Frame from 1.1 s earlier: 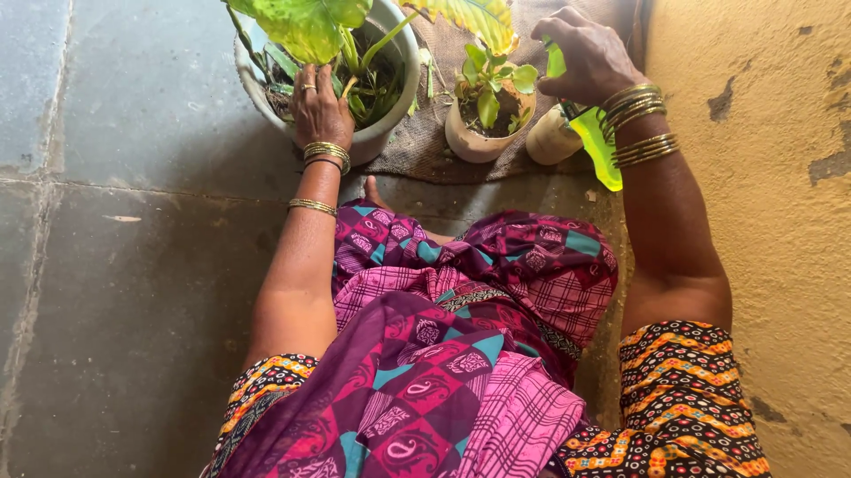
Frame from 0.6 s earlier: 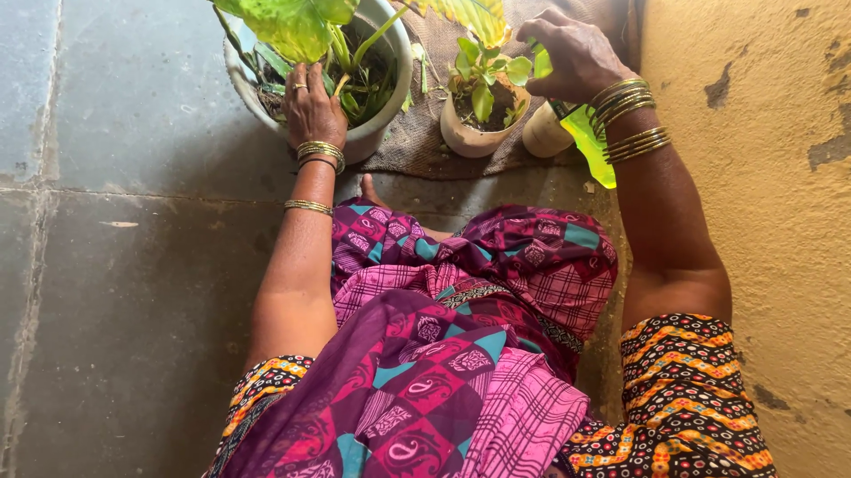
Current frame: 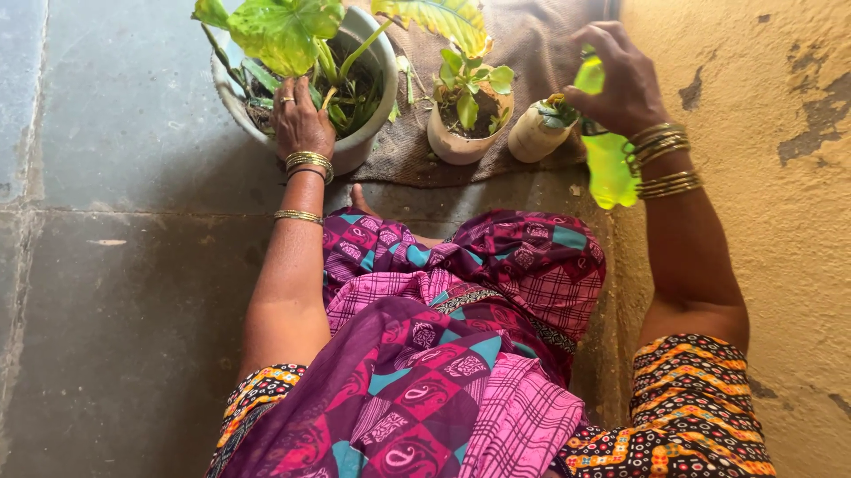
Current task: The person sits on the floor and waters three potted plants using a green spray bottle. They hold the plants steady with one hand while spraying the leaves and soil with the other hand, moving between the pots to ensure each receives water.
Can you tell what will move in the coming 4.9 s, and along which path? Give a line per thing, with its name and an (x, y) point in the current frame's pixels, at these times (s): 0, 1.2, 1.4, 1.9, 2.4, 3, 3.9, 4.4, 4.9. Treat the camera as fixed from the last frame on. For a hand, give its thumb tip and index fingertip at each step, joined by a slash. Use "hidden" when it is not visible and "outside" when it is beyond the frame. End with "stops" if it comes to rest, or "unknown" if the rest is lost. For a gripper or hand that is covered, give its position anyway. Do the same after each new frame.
green spray bottle: (602, 134) (641, 145) (629, 140) (562, 121) (515, 127) (406, 113) (633, 152) (635, 153) (620, 143)
right hand: (567, 91)/(580, 45) (609, 104)/(622, 61) (593, 96)/(606, 54) (520, 90)/(510, 47) (465, 102)/(450, 53) (350, 89)/(325, 34) (603, 119)/(608, 77) (609, 120)/(610, 78) (587, 102)/(594, 62)

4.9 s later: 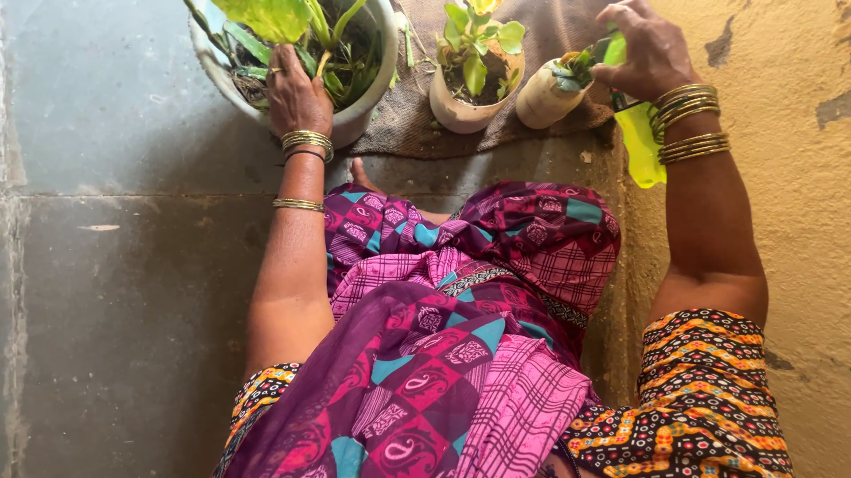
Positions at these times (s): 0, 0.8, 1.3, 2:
green spray bottle: (632, 113) (533, 88) (402, 93) (510, 140)
left hand: (317, 79)/(282, 42) (307, 80)/(288, 46) (305, 75)/(307, 55) (310, 83)/(308, 63)
right hand: (596, 69)/(604, 24) (483, 51)/(478, 1) (349, 74)/(309, 35) (468, 103)/(461, 50)

